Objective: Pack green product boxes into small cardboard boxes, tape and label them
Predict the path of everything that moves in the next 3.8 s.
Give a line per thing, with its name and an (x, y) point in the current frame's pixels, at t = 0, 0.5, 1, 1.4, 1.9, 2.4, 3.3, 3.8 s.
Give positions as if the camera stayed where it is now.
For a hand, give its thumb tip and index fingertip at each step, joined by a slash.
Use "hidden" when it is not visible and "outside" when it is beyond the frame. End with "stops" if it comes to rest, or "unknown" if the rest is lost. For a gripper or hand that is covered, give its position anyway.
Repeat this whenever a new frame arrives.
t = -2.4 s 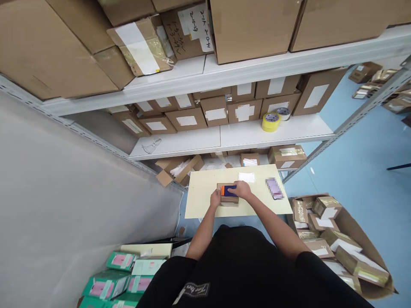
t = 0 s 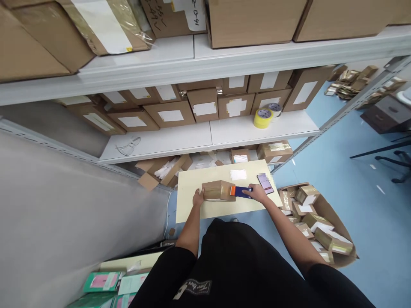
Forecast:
small cardboard box: (217, 191) (205, 194) (221, 191) (222, 191) (223, 190) (227, 191) (221, 184) (220, 177)
orange and blue tape dispenser: (241, 192) (215, 188) (257, 188) (246, 191) (248, 192) (256, 192) stops
left hand: (204, 187)/(202, 188) (199, 185)/(199, 187) (215, 185)/(213, 186) (215, 185)/(212, 186) (214, 185)/(212, 185) (214, 187)/(213, 188) (224, 204)/(219, 186) (221, 208)/(217, 187)
right hand: (243, 189)/(249, 192) (215, 189)/(222, 186) (255, 184)/(259, 183) (233, 189)/(235, 189) (251, 198)/(250, 195) (230, 196)/(227, 187) (238, 187)/(237, 177) (241, 175)/(245, 174)

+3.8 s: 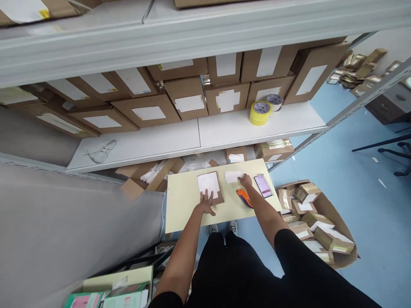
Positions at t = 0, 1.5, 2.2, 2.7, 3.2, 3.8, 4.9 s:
white shipping label: hidden (236, 183) (237, 187) (213, 179) (214, 180) (212, 180) (225, 186)
strip of white labels: (233, 177) (248, 182) (241, 178) (234, 178) stops
left hand: (215, 218)/(211, 193) (240, 180)/(236, 179) (236, 189)/(232, 188) (216, 187)/(215, 185) (217, 188)/(215, 186) (215, 188)/(214, 187) (223, 186)/(228, 189)
right hand: (238, 178)/(242, 176) (260, 185)/(258, 186) (243, 188)/(243, 179) (229, 191)/(228, 191) (230, 191)/(230, 192) (228, 191)/(228, 192) (233, 192)/(233, 193)

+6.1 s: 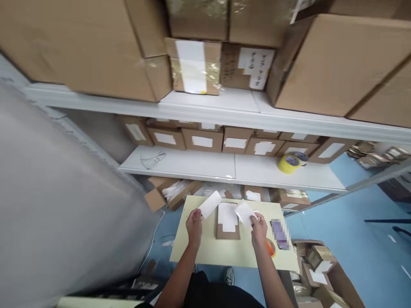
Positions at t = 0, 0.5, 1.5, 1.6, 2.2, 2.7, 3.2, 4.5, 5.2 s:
small cardboard box: (228, 221) (228, 221) (228, 221) (228, 221) (228, 221) (228, 221) (227, 218) (208, 218) (264, 234)
white shipping label: (245, 213) (175, 195) (216, 222) (218, 223) (227, 224) (227, 221) (227, 220) hidden hidden
white label backing paper: (209, 204) (151, 217) hidden hidden hidden hidden hidden hidden hidden
left hand: (200, 209)/(202, 211) (146, 220)/(152, 219) (205, 226)/(203, 227) (208, 228)/(205, 229) (217, 232)/(215, 233) (218, 232)/(217, 233) (218, 233)/(218, 233) (206, 233)/(205, 221) (251, 246)/(254, 229)
right hand: (250, 215)/(253, 214) (179, 195)/(184, 195) (216, 227)/(218, 230) (218, 229)/(220, 231) (228, 232)/(231, 228) (230, 232)/(229, 229) (229, 233)/(228, 229) (214, 226)/(214, 230) (264, 255)/(263, 253)

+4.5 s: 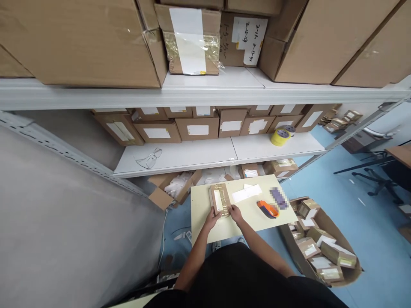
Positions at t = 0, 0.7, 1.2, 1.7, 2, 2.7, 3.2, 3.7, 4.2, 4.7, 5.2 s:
small cardboard box: (220, 200) (273, 199) (321, 241) (308, 209) stops
orange and blue tape dispenser: (268, 209) (268, 209) (268, 209) (268, 209) (268, 209) (268, 209) (268, 209) (269, 207) (269, 207) (271, 195) (271, 187)
left hand: (222, 212)/(217, 204) (265, 210)/(263, 198) (321, 237)/(316, 236) (359, 216)/(347, 205) (351, 210)/(342, 202) (279, 184)/(274, 177) (244, 186)/(240, 181) (259, 203)/(253, 198) (262, 215)/(257, 211) (256, 196)/(251, 191) (262, 188)/(263, 181)
right hand: (227, 206)/(227, 209) (277, 214)/(274, 214) (330, 249)/(324, 252) (380, 243)/(377, 241) (380, 229)/(378, 226) (291, 185)/(290, 180) (262, 191)/(261, 185) (269, 218)/(269, 207) (268, 215)/(267, 209) (272, 201)/(269, 199) (267, 194)/(266, 194)

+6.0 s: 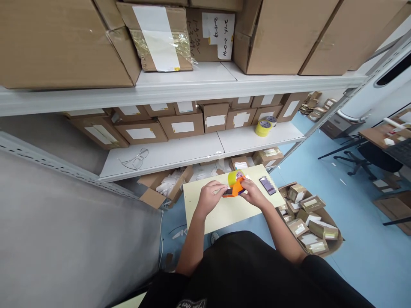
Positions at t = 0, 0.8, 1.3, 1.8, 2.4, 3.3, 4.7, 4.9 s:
orange and blue tape dispenser: (235, 185) (234, 186) (260, 171) (245, 139) stops
left hand: (227, 187)/(230, 188) (218, 181)/(224, 176) (227, 173)/(223, 158) (237, 174)/(229, 163) (240, 182)/(233, 173) outside outside outside
right hand: (237, 192)/(238, 192) (237, 194)/(238, 186) (263, 179)/(264, 171) (252, 143)/(249, 138) (249, 162)/(244, 156) outside unknown

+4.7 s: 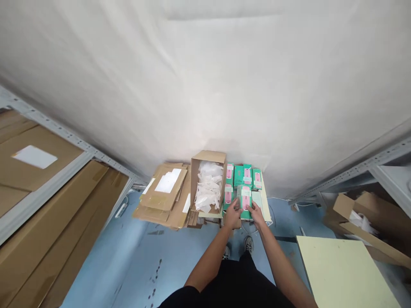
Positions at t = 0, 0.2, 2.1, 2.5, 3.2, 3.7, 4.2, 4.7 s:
green product box: (245, 199) (264, 209) outside (396, 306) (392, 302) stops
left hand: (243, 210)/(240, 198) (259, 216)/(259, 204) outside/(401, 305) (396, 307)/(394, 291) (384, 298)/(403, 305) (394, 299)/(397, 302) (398, 297)/(401, 303) (380, 297)/(399, 302)

